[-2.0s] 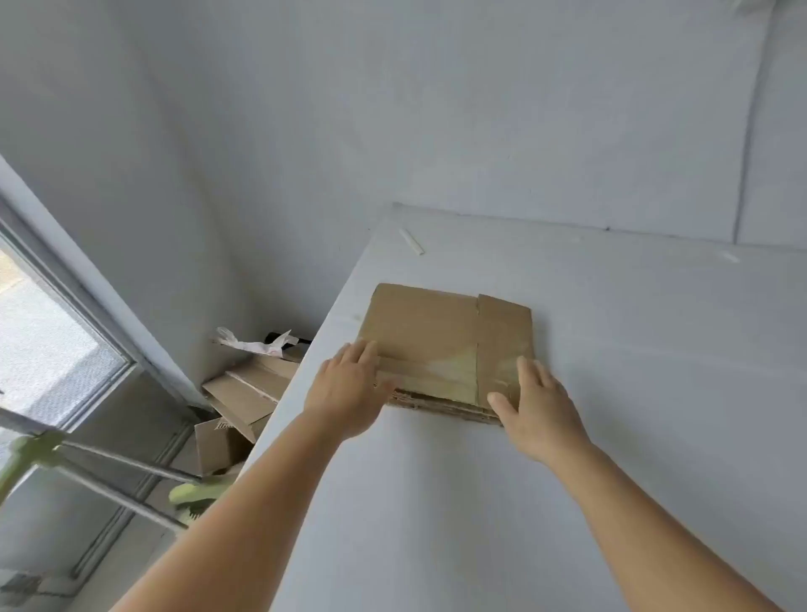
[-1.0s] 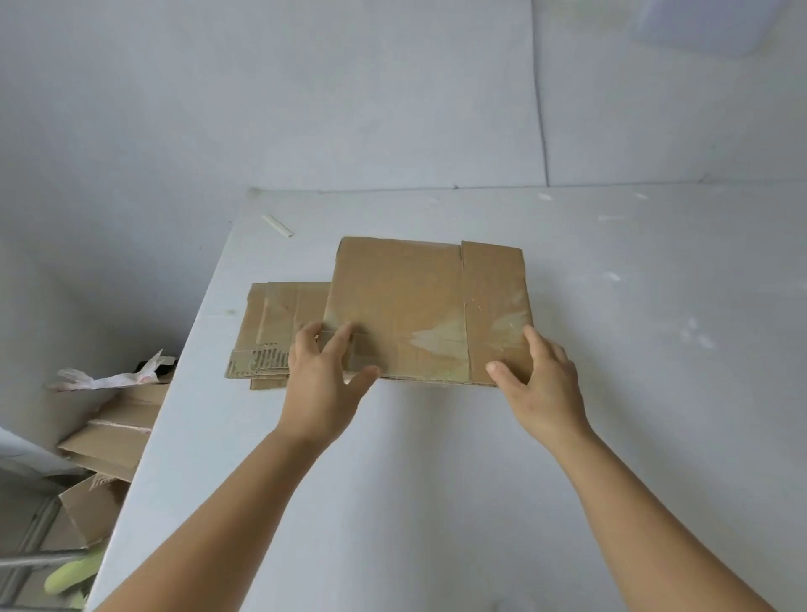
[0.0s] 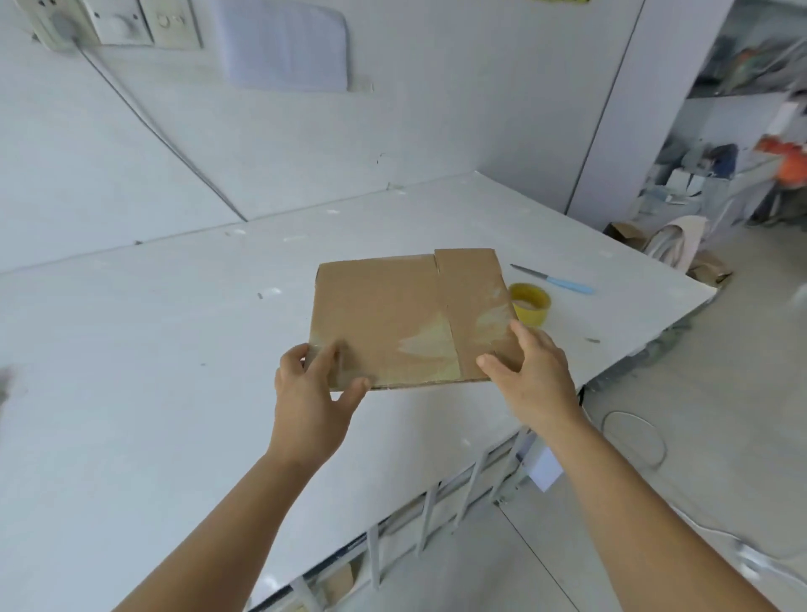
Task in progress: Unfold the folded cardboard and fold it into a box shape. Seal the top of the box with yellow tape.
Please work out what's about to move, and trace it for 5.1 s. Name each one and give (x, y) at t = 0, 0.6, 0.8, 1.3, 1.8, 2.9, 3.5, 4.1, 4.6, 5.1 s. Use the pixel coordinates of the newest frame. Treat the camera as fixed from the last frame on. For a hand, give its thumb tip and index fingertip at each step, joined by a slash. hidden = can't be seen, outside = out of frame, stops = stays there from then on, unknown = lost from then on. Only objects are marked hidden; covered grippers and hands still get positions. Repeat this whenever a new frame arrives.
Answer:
brown cardboard box: (414, 319) (489, 262) (492, 245) (482, 239) (482, 238) (479, 270) (465, 277) (470, 285) (466, 290) (464, 294)
left hand: (362, 379)/(340, 340) (452, 301)/(430, 276) (456, 278)/(431, 260) (454, 234)/(424, 245) (440, 258)/(419, 235) (449, 277)/(462, 269) (431, 277)/(400, 236) (480, 271)/(448, 245) (486, 273)/(459, 249) (487, 272)/(460, 246)
right hand: (482, 350)/(514, 312) (545, 279)/(561, 259) (549, 256)/(559, 240) (533, 222)/(520, 213) (530, 216)/(552, 234) (510, 257)/(510, 248) (481, 254)/(474, 202) (484, 264)/(463, 246) (494, 259)/(476, 241) (541, 314)/(516, 310)

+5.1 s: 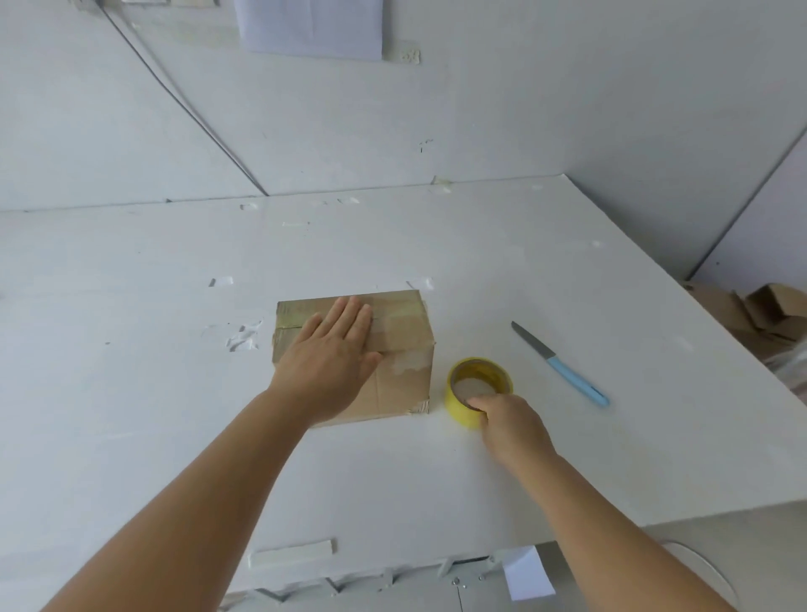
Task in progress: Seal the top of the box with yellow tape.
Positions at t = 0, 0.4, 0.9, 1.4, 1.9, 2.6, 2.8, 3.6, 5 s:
yellow tape roll: (478, 392) (482, 309) (364, 259) (334, 255) (316, 240) (325, 257) (322, 274) (302, 282) (291, 284)
left hand: (377, 344)/(364, 295) (377, 342)/(363, 293) (351, 315)/(344, 274) (328, 292)/(328, 296) (306, 289)/(310, 296) (304, 283)/(302, 298) (292, 297)/(288, 309) (258, 310)/(260, 318) (335, 357)/(297, 306)
right hand: (489, 415)/(462, 395) (492, 329)/(480, 317) (379, 289)/(372, 274) (354, 292)/(355, 276) (332, 291)/(337, 283) (357, 287)/(374, 230) (366, 283)/(366, 239) (344, 290)/(343, 265) (336, 290)/(344, 250)

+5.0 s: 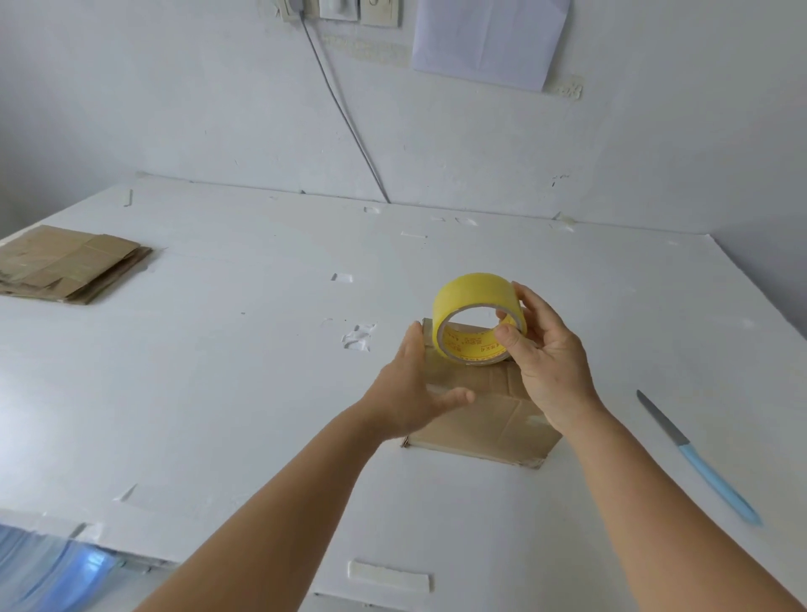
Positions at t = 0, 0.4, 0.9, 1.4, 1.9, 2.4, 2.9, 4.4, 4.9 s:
brown cardboard box: (482, 399) (490, 393) (503, 389) (514, 386) (519, 390) (522, 392) (520, 390) (510, 384) (498, 385)
yellow tape roll: (479, 318) (480, 321) (578, 334) (641, 360) (649, 380) (649, 405) (635, 404) (646, 428) (640, 430)
left hand: (476, 392)/(439, 328) (494, 382)/(475, 318) (484, 388)/(456, 306) (499, 388)/(466, 309) (502, 390)/(472, 311) (508, 391)/(477, 313) (552, 412)/(512, 315) (615, 363)/(589, 337) (593, 353)/(581, 354)
right hand: (493, 325)/(507, 286) (493, 333)/(503, 296) (572, 311)/(564, 289) (594, 331)/(590, 322) (603, 346)/(593, 341) (615, 357)/(596, 374) (606, 353)/(594, 373) (628, 383)/(637, 408) (629, 384)/(637, 415)

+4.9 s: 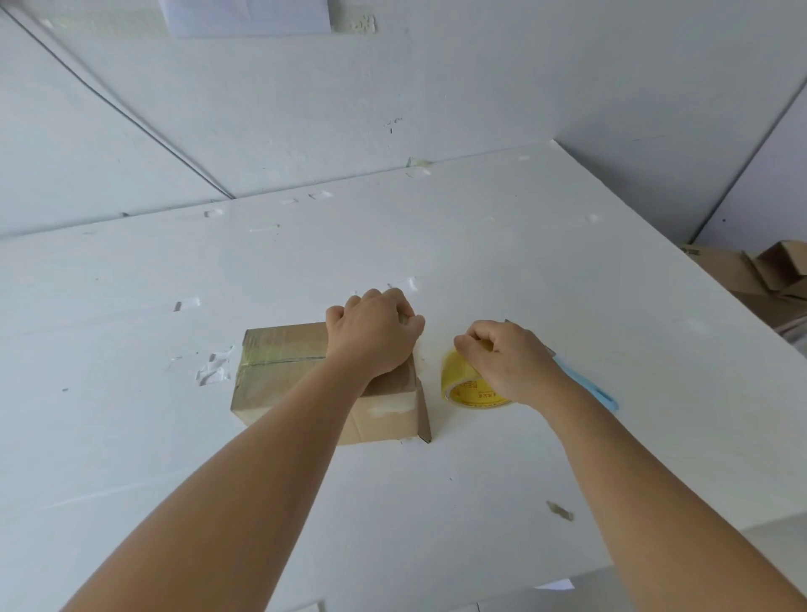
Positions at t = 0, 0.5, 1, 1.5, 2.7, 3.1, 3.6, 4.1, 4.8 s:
yellow tape roll: (478, 375) (480, 368) (496, 365) (497, 353) (494, 337) (496, 323) (498, 319) (491, 325) (503, 313)
knife with blue handle: (565, 368) (565, 368) (565, 368) hidden (559, 368) (574, 352) (510, 399) (479, 379) (530, 427)
left hand: (419, 312)/(410, 317) (438, 340)/(422, 313) (476, 342)/(480, 339) (483, 342)/(483, 342) (474, 334)/(488, 329) (470, 328)/(486, 320) (471, 322)/(483, 315) (469, 332)/(483, 325) (475, 320)/(486, 312)
right hand: (458, 333)/(473, 360) (479, 324)/(473, 346) (493, 321)/(491, 343) (489, 315)/(489, 333) (567, 376)/(551, 355) (575, 352)/(563, 339) (523, 393)/(491, 345) (504, 398)/(467, 342) (526, 436)/(494, 387)

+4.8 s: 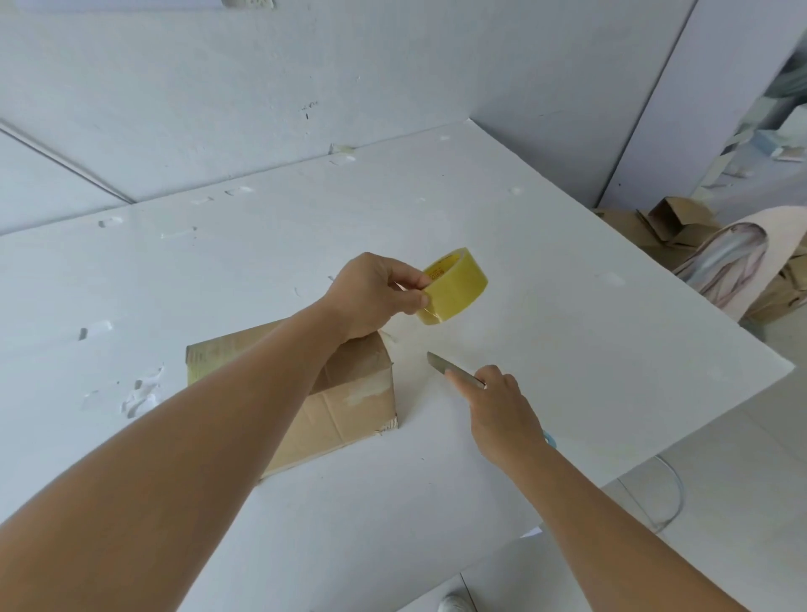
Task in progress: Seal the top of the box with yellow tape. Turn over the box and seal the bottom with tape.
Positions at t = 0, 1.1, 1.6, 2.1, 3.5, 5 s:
brown cardboard box: (295, 396) (298, 394) (292, 390) (295, 390) (329, 403) (329, 403)
yellow tape roll: (450, 286) (432, 245) (423, 235) (416, 227) (305, 243) (341, 229)
left hand: (425, 298)/(434, 288) (405, 270)/(411, 264) (399, 261)/(406, 258) (396, 255)/(404, 250) (270, 275)/(277, 259) (278, 256)/(281, 260)
right hand: (486, 402)/(450, 361) (381, 331)/(374, 353) (365, 326)/(345, 292) (353, 340)/(358, 311) (311, 170)/(299, 200) (373, 165)/(347, 188)

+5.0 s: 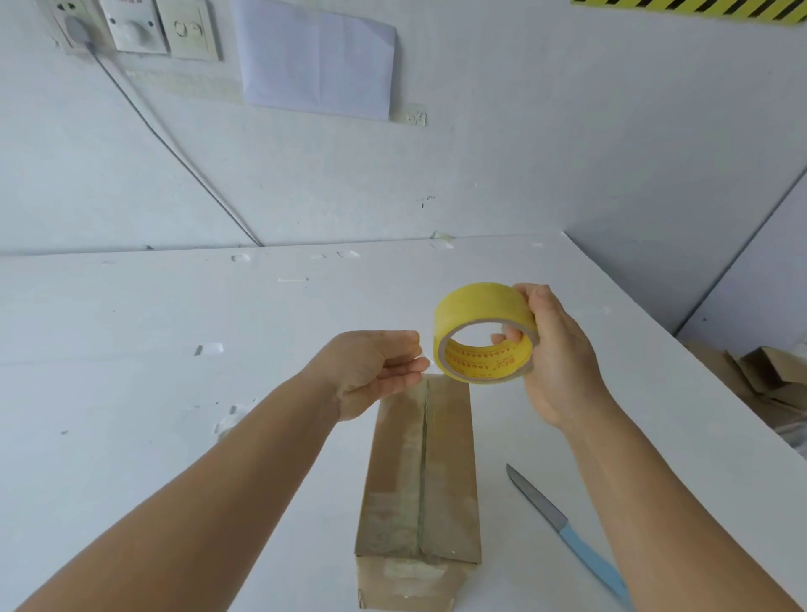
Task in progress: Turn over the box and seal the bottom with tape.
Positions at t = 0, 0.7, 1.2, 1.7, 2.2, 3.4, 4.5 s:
brown cardboard box: (420, 492) (420, 492) (420, 492) (420, 492) (420, 492) (392, 497) (391, 506)
yellow tape roll: (484, 332) (535, 388) (513, 399) (503, 415) (495, 424) (475, 413) (486, 412)
left hand: (418, 340)/(419, 343) (366, 358)/(372, 366) (357, 367)/(358, 376) (368, 386)/(369, 398) (365, 400)/(363, 388) (456, 412)/(440, 361) (474, 383)/(474, 379)
right hand: (530, 286)/(501, 300) (504, 349)/(510, 360) (485, 356)/(491, 371) (477, 376)/(483, 390) (476, 378)/(484, 397) (485, 371)/(472, 388) (493, 368)/(482, 382)

